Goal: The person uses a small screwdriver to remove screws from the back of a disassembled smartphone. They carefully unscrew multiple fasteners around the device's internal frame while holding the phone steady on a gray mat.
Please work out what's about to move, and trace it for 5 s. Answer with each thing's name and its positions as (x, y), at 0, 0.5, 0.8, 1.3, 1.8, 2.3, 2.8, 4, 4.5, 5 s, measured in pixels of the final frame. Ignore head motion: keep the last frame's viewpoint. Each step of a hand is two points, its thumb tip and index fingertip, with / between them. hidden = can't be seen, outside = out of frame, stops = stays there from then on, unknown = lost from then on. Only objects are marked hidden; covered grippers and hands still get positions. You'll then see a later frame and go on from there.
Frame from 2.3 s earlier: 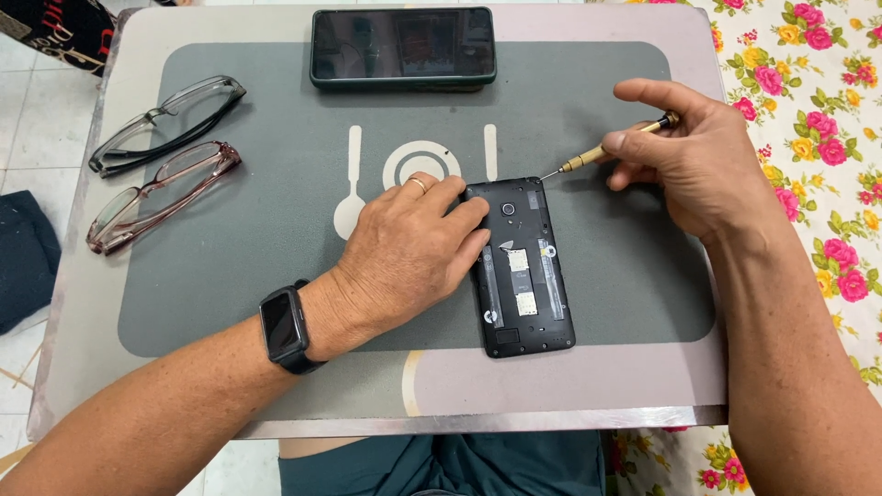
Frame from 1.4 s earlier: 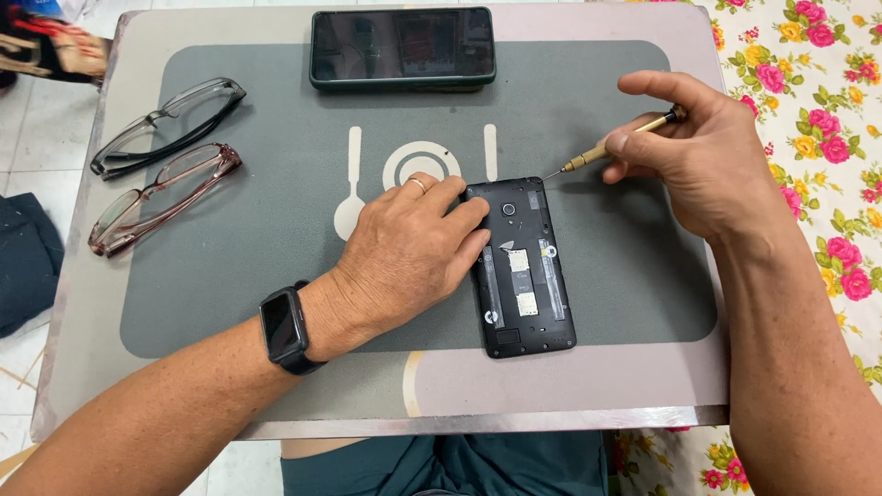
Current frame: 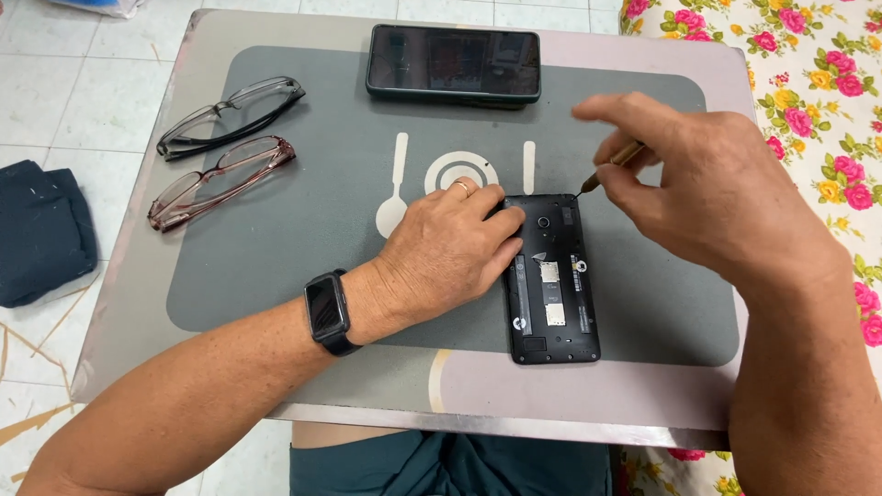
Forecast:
small gold screwdriver: (619, 160) (620, 152) (626, 153) (622, 156) (624, 154) (614, 159) (601, 176) (625, 151) (630, 143) (596, 153)
left hand: (517, 240)/(510, 219) (521, 275)/(520, 246) (539, 368)/(539, 325) (538, 364)/(535, 324) (533, 364)/(533, 327) (532, 365)/(535, 326) (534, 361)/(530, 325) (544, 424)/(540, 374) (547, 420)/(531, 384) (547, 423)/(523, 389)
right hand: (611, 171)/(578, 116) (594, 173)/(585, 104) (590, 155)/(596, 107) (616, 165)/(587, 102) (598, 141)/(591, 110) (614, 173)/(565, 122) (595, 143)/(599, 113) (604, 140)/(591, 112) (620, 138)/(597, 103) (599, 138)/(600, 105)

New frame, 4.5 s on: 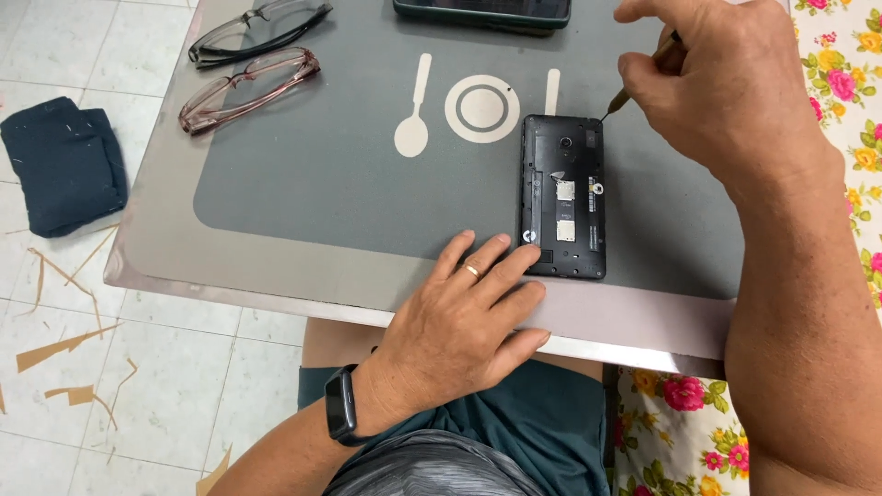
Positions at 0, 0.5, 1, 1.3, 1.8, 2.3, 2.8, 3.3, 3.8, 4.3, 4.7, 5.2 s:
small gold screwdriver: (655, 63) (618, 69) (553, 69) (555, 69) (662, 177) (648, 257) (626, 245) (640, 254) (648, 263) (621, 193) (616, 191) (610, 190)
left hand: (545, 331)/(533, 294) (545, 330)/(524, 296) (543, 334)/(520, 297) (542, 335)/(522, 296) (538, 321)/(512, 301) (540, 325)/(512, 305) (533, 331)/(513, 303) (531, 324)/(505, 305) (520, 310)/(500, 304) (534, 338)/(520, 292) stops
right hand: (646, 59)/(624, 17) (623, 54)/(627, 12) (556, 54)/(557, 25) (553, 55)/(553, 27) (677, 161)/(711, 125) (660, 235)/(687, 219) (632, 225)/(655, 207) (654, 231)/(677, 218) (662, 242)/(687, 226) (628, 170)/(648, 158) (627, 168)/(646, 158) (621, 170)/(640, 160)

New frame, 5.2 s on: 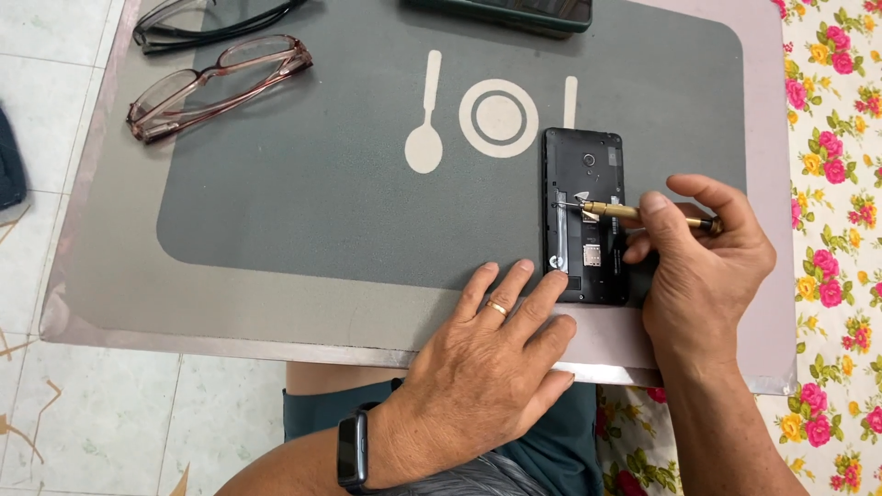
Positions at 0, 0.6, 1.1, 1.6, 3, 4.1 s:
right hand: (649, 194)/(670, 185) (647, 198)/(670, 183) (647, 198)/(668, 184) (647, 200)/(669, 186) (665, 190)/(685, 161) (651, 202)/(671, 165)

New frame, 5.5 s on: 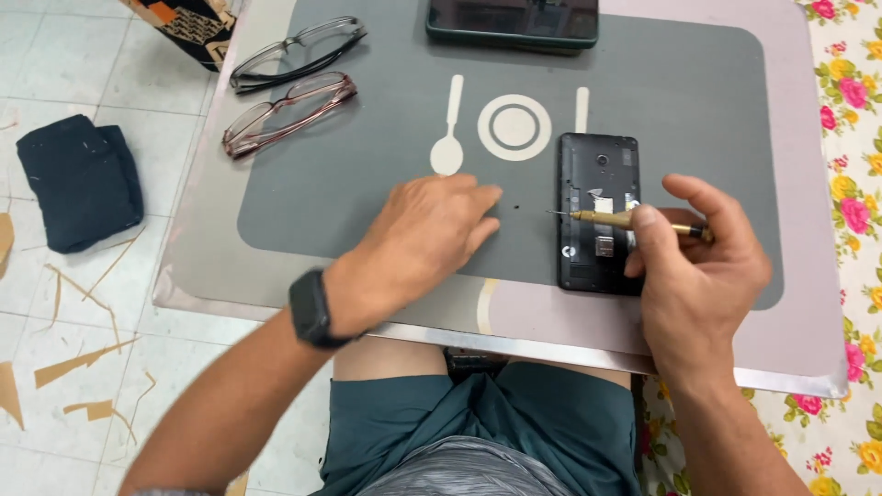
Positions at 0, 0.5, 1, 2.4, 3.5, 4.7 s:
small gold screwdriver: (627, 220) (593, 215) (588, 213) (638, 212) (635, 213) (648, 203)
left hand: (487, 225)/(467, 222) (458, 271)/(456, 271) (457, 269)/(451, 265) stops
right hand: (646, 208)/(664, 184) (609, 202)/(624, 178) (600, 199)/(616, 176) (658, 201)/(682, 176) (652, 203)/(674, 179) (664, 183)/(683, 159)

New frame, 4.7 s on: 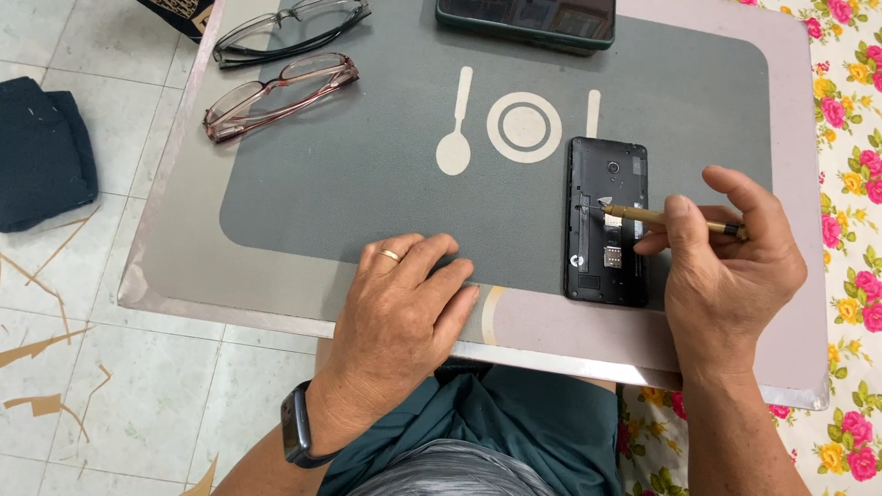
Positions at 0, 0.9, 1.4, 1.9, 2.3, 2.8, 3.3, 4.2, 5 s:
small gold screwdriver: (661, 218) (663, 219) (665, 219) (666, 223) (648, 196) (623, 182) (635, 181) (640, 190) (641, 195)
right hand: (680, 199)/(701, 175) (681, 193)/(699, 173) (682, 193)/(697, 176) (678, 203)/(711, 176) (661, 163)/(686, 127) (630, 145)/(618, 121) (652, 159)/(648, 114) (666, 170)/(668, 148) (664, 170)/(664, 154)

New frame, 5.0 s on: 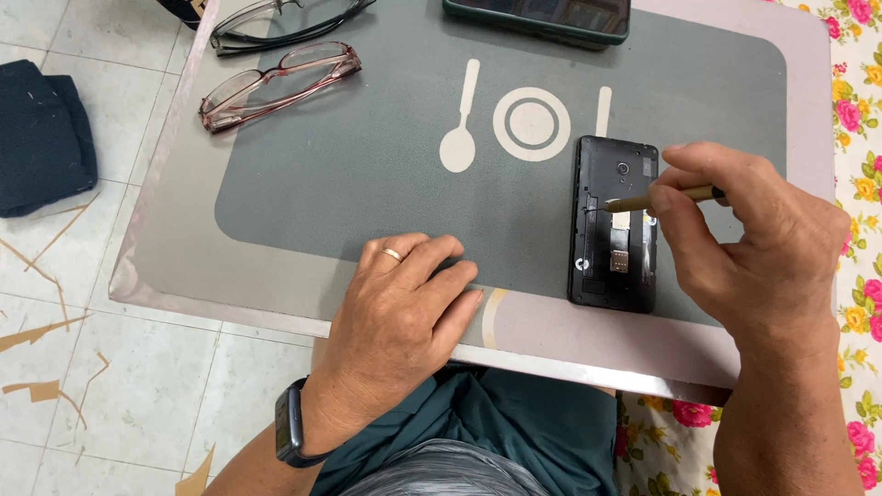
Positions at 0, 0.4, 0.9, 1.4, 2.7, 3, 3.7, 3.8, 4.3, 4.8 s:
small gold screwdriver: (652, 200) (652, 197) (650, 197) (633, 188) (617, 194) (615, 190) (617, 188) (628, 179) (624, 184) (631, 161)
left hand: (473, 284)/(465, 276) (473, 286)/(466, 277) (474, 285)/(466, 278) (471, 285)/(466, 278) (471, 286)/(463, 281) (545, 333)/(546, 300) (615, 386)/(614, 329) (616, 383)/(613, 330) (612, 381)/(611, 333) (610, 377)/(610, 335)
right hand: (677, 174)/(678, 158) (677, 173)/(679, 158) (672, 172)/(669, 158) (653, 175)/(623, 139) (641, 175)/(600, 139) (618, 163)/(599, 123) (629, 182)/(583, 124) (601, 161)/(603, 118) (631, 158)/(601, 117) (588, 155)/(605, 95)

